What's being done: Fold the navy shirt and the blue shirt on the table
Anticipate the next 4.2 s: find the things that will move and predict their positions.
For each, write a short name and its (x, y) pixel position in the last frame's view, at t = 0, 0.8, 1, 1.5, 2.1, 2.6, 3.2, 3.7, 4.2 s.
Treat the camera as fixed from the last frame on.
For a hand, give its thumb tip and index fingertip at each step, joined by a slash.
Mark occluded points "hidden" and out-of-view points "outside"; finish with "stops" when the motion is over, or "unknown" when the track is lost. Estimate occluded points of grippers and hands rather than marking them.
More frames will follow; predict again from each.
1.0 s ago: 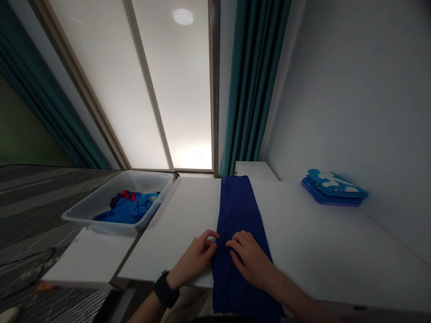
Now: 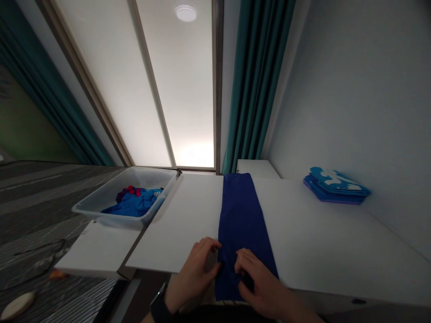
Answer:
navy shirt: (243, 236) (243, 235) (244, 235) (243, 236) (243, 235) (243, 233) (243, 232) (244, 230) (244, 223)
left hand: (215, 264)/(222, 250) (223, 240)/(222, 231) (222, 241)/(226, 232) (227, 247)/(225, 246) (224, 239)/(229, 241) (222, 259)/(239, 249) (223, 275)/(244, 274) (232, 279)/(246, 270) (238, 247)/(237, 261)
right hand: (247, 285)/(239, 282) (234, 274)/(227, 279) (235, 271)/(228, 277) (243, 259)/(239, 235) (242, 252)/(239, 228) (249, 263)/(239, 239) (269, 281)/(248, 268) (277, 284)/(256, 272) (266, 262)/(257, 250)

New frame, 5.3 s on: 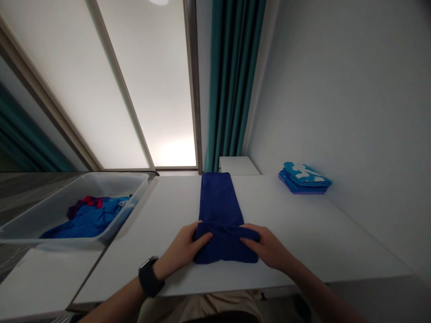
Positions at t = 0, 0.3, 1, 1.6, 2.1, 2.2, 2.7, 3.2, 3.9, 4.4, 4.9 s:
navy shirt: (224, 223) (220, 214) (219, 221) (219, 217) (219, 223) stops
left hand: (212, 233)/(213, 234) (211, 205)/(212, 206) (209, 214)/(208, 211) (206, 203)/(202, 204) (195, 192)/(196, 200) (194, 187)/(193, 194) (199, 186)/(198, 190) (203, 184)/(199, 190) (203, 202)/(206, 201) (206, 210)/(208, 207) (206, 211)/(209, 207)
right hand: (240, 238)/(234, 234) (232, 206)/(229, 206) (227, 212)/(224, 210) (226, 201)/(223, 200) (225, 208)/(223, 206) (225, 205)/(224, 202) (203, 227)/(196, 214) (202, 228)/(196, 214) (227, 204)/(225, 204) (225, 208)/(225, 208) (229, 209)/(227, 205)

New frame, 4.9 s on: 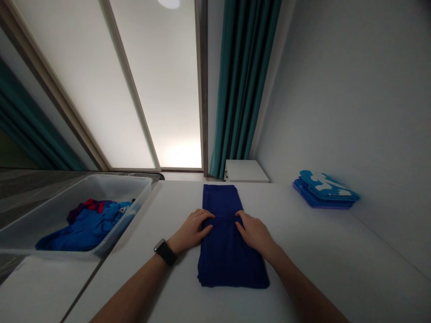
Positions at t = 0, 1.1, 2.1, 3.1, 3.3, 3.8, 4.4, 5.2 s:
left hand: (213, 225)/(216, 220) (220, 257)/(222, 229) (227, 264)/(226, 230) (221, 295)/(232, 256) outside/(229, 292) (216, 315)/(223, 287) (215, 306)/(220, 288) (184, 253)/(203, 233)
right hand: (239, 222)/(236, 217) (210, 259)/(214, 230) (225, 249)/(225, 226) (234, 273)/(222, 254) (243, 304)/(234, 291) (249, 293)/(234, 283) (253, 292)/(237, 276) (245, 228)/(245, 233)

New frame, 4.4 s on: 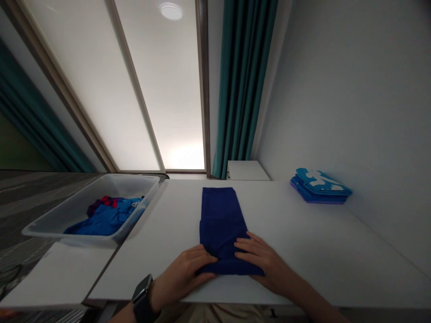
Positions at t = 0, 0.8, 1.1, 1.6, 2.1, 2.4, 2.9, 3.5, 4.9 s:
navy shirt: (224, 233) (226, 220) (225, 212) (226, 216) (225, 219) (224, 217) stops
left hand: (214, 277)/(219, 264) (189, 235)/(205, 222) (210, 224)/(206, 211) (208, 216)/(204, 206) (198, 193)/(201, 194) (204, 192)/(209, 194) (204, 192)/(206, 195) (203, 185)/(205, 191) (205, 188)/(205, 196)
right hand: (248, 271)/(234, 257) (241, 216)/(241, 221) (231, 192)/(229, 195) (233, 192)/(234, 197) (234, 191)/(234, 197) (234, 192)/(234, 198) (234, 192)/(234, 197) (239, 190)/(236, 196) (219, 209)/(221, 195)

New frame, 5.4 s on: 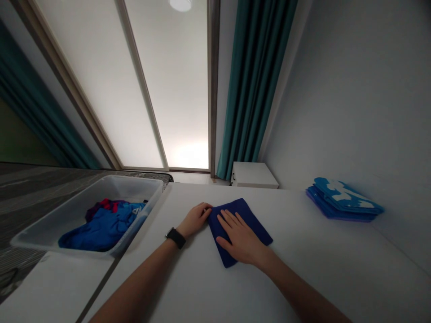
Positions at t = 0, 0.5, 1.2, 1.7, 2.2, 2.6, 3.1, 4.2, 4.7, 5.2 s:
left hand: (211, 209)/(214, 210) (209, 209)/(213, 210) (211, 214)/(213, 214) (220, 230)/(216, 235) (214, 221)/(214, 226) (214, 220)/(215, 224) (214, 216)/(215, 218) (221, 233)/(217, 242) (236, 274)/(238, 236) (230, 256)/(234, 237)
right hand: (218, 237)/(218, 215) (216, 240)/(215, 218) (239, 218)/(235, 208) (255, 209)/(252, 200) (254, 208)/(249, 201) (219, 239)/(220, 219) (210, 250)/(217, 220) (240, 247)/(225, 233) (252, 247)/(239, 230) (270, 245)/(253, 234)

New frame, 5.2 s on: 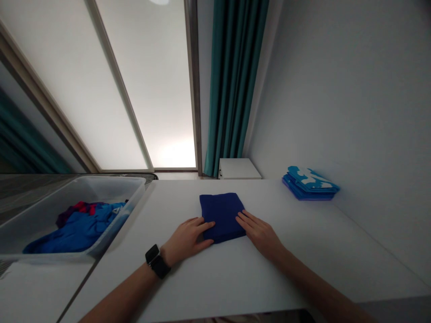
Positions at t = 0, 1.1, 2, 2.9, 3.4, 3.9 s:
navy shirt: (224, 216) (225, 216) (222, 219) (231, 227) stops
left hand: (212, 241)/(216, 224) (215, 233)/(224, 220) (188, 206)/(193, 197) (200, 215)/(202, 207) (194, 224)/(204, 206) (198, 220)/(206, 206)
right hand: (249, 227)/(234, 219) (255, 227)/(241, 221) (217, 213)/(220, 197) (208, 203)/(208, 209) (205, 203)/(210, 210) (209, 198)/(217, 205)

